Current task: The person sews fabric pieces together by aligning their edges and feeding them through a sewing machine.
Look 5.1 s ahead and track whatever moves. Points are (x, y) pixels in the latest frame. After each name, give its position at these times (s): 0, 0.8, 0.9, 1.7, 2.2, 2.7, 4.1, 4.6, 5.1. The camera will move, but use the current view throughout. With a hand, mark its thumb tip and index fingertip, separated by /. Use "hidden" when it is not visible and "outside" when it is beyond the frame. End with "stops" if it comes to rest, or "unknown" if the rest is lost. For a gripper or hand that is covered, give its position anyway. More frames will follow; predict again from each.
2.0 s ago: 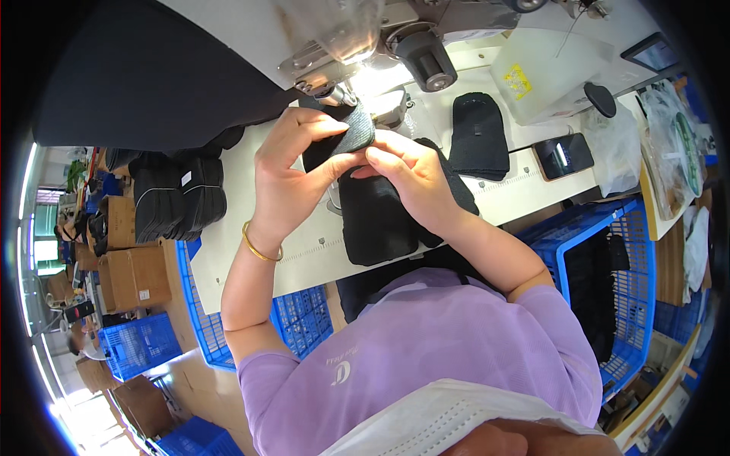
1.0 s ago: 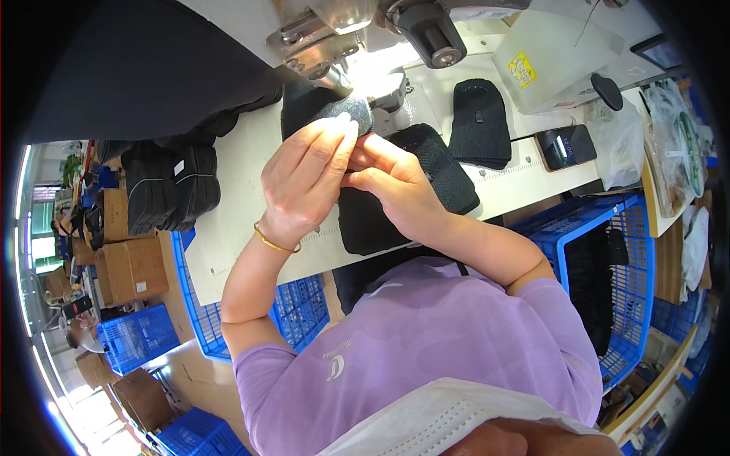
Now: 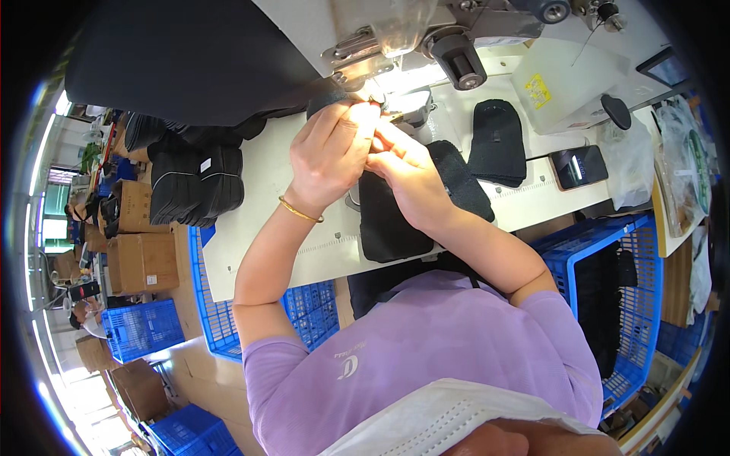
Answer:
black fabric piece: (327, 105) (333, 104) (345, 102) (352, 137) (352, 143) (341, 136) (293, 129) (287, 124) (361, 157)
left hand: (364, 136)/(369, 118) (371, 142)/(374, 126) (355, 135)/(358, 112) (378, 170)/(390, 150) (372, 193)/(382, 176) (368, 173)/(376, 155) (355, 129)/(370, 110) (350, 128)/(361, 106) (344, 157)/(362, 133)
right hand: (368, 155)/(352, 116) (383, 153)/(363, 125) (384, 154)/(367, 126) (405, 169)/(387, 174) (401, 172)/(398, 195) (403, 160)/(399, 185) (397, 146)/(391, 163) (406, 163)/(402, 180) (376, 179)/(369, 156)

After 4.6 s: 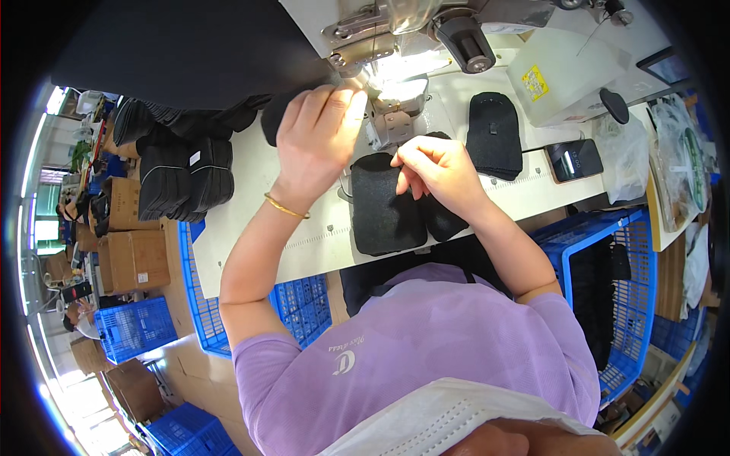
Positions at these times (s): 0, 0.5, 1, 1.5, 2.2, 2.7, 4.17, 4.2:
black fabric piece: (281, 112) (358, 145) (360, 126) (336, 102) (357, 125) hidden hidden hidden
black fabric piece: (387, 206) (387, 206) (387, 206) (387, 206) (387, 206) (385, 203) (347, 170) (346, 166)
black mesh fabric piece: (462, 176) (462, 176) (462, 176) (462, 176) (462, 176) (434, 179) (361, 158) (360, 154)
left hand: (346, 116)/(359, 93) (340, 145)/(360, 119) (368, 162)/(384, 137) (369, 135)/(380, 111) (302, 103)/(298, 90) (382, 192)/(348, 159) (341, 157)/(324, 137) (342, 153)/(322, 132)
right hand: (403, 152)/(399, 170) (373, 168)/(365, 145) (387, 170)/(372, 169) (380, 143)/(371, 152) (415, 149)/(402, 141) (439, 188)/(456, 152) (414, 180)/(412, 175) (414, 176)/(411, 171)

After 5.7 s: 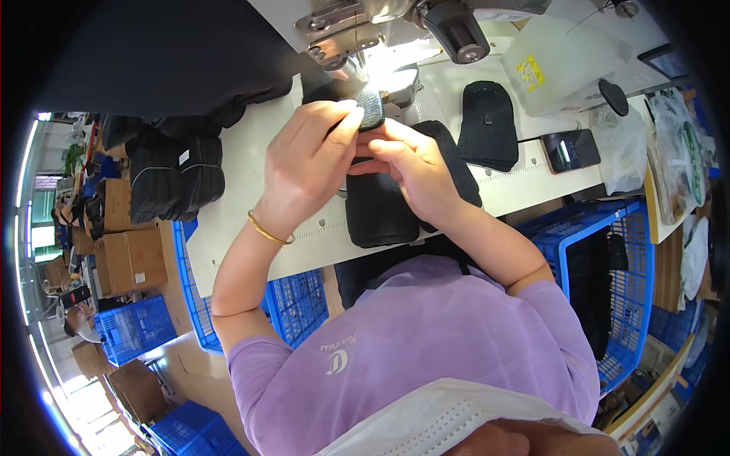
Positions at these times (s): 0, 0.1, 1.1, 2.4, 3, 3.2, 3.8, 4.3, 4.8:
black fabric piece: (348, 105) (339, 102) (321, 87) (334, 115) (345, 133) (341, 134) (328, 110) (275, 114) (270, 107)
left hand: (354, 136)/(358, 115) (346, 148)/(359, 118) (349, 124)/(350, 109) (354, 145)/(370, 120) (360, 172)/(374, 151) (357, 165)/(377, 152) (353, 141)/(365, 123) (346, 126)/(355, 101) (343, 102)/(355, 87)
right hand: (373, 143)/(348, 123) (367, 155)/(342, 125) (350, 140)/(333, 101) (370, 152)/(355, 123) (390, 157)/(385, 174) (389, 159)/(386, 174) (384, 131)/(379, 153) (383, 115)/(369, 129) (381, 124)/(368, 137)

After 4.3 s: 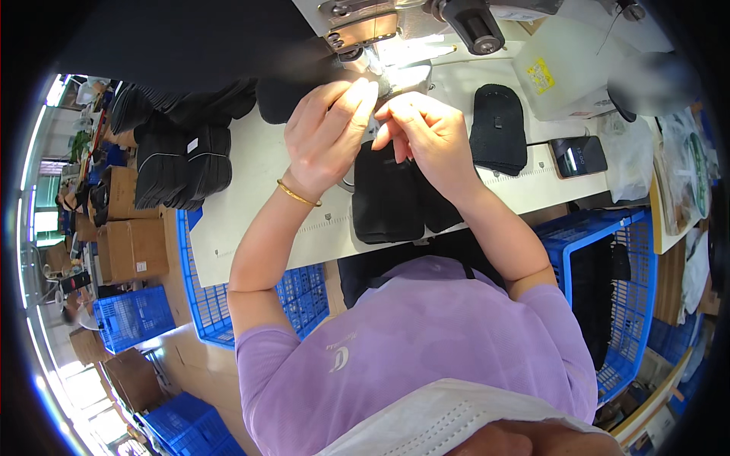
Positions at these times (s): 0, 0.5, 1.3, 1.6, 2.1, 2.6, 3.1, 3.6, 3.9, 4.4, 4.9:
black fabric piece: (290, 96) (284, 90) (296, 95) (297, 97) (286, 100) (336, 84) (352, 108) (341, 96) (331, 76) (365, 107) hidden
black mesh fabric piece: (437, 205) (437, 205) (437, 205) (437, 205) (437, 205) (437, 205) (437, 205) (437, 205) (437, 205) (437, 205) (430, 171)
left hand: (356, 118)/(367, 93) (354, 94)/(367, 80) (370, 106)/(372, 80) (374, 106)/(374, 82) (363, 105)/(368, 82) (322, 102)/(329, 70) (366, 147)/(384, 117) (377, 146)/(386, 110) (370, 114)/(383, 92) (391, 129)/(363, 85) (303, 48)/(288, 38)
right hand: (394, 108)/(380, 122) (391, 117)/(378, 129) (393, 129)/(380, 140) (390, 135)/(378, 147) (376, 150)/(369, 163) (381, 160)/(377, 170) (384, 152)/(369, 151) (384, 134)/(365, 133) (385, 114)/(369, 121) (402, 113)/(378, 112) (443, 176)/(456, 144)

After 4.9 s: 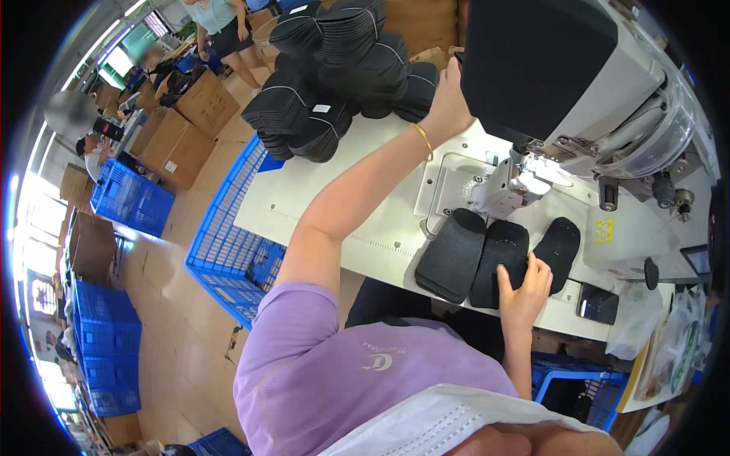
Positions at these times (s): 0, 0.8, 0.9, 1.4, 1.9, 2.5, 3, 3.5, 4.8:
black fabric piece: (452, 255) (456, 210) (473, 217) (475, 200) (476, 198) (496, 181) (502, 180) (509, 183) (503, 151)
black mesh fabric piece: (501, 260) (554, 245) (531, 234) (519, 209) (508, 199) hidden hidden hidden hidden
left hand: (473, 109)/(468, 93) (462, 211)/(465, 195) (474, 225)/(482, 211) (471, 200)/(469, 183) (465, 194)/(465, 176) (499, 151)/(496, 137) (501, 150)/(495, 132) (504, 201)/(514, 174) (491, 189)/(510, 176)
right hand: (504, 269)/(527, 252) (556, 263)/(575, 252) (544, 251)/(550, 240) (497, 248)/(502, 244) (503, 242)/(506, 239) (520, 206)/(508, 207) (514, 203)/(505, 201) (510, 211)/(504, 198) (487, 209)/(496, 171)

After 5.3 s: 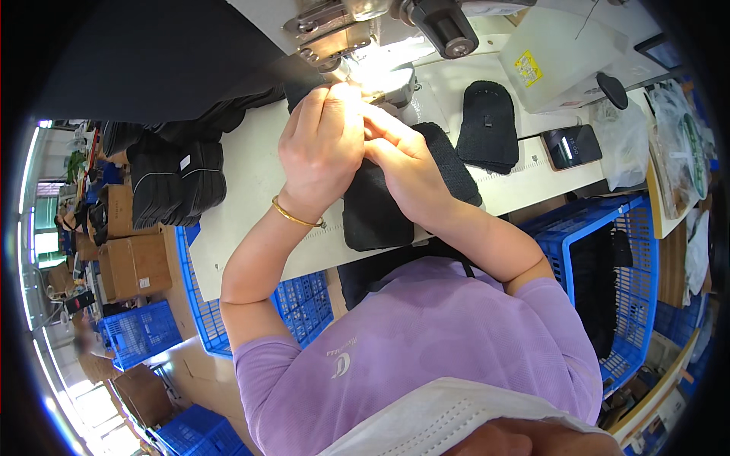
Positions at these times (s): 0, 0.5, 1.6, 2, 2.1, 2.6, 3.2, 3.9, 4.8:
black fabric piece: (306, 89) (332, 107) (332, 125) (327, 116) (321, 111) (280, 107) (269, 116) (274, 130) (335, 122)
left hand: (355, 119)/(355, 101) (312, 108)/(326, 77) (355, 163)/(373, 152) (361, 157)/(372, 139) (360, 155)/(373, 135) (345, 128)/(349, 103) (343, 107)/(358, 91) (350, 103)/(356, 91) (359, 165)/(370, 133)
right hand: (361, 146)/(340, 103) (361, 147)/(347, 111) (385, 161)/(386, 168) (390, 150)/(387, 164) (390, 138)/(385, 154) (375, 112)/(364, 126) (382, 125)/(372, 136) (376, 135)/(368, 145) (376, 144)/(369, 147)

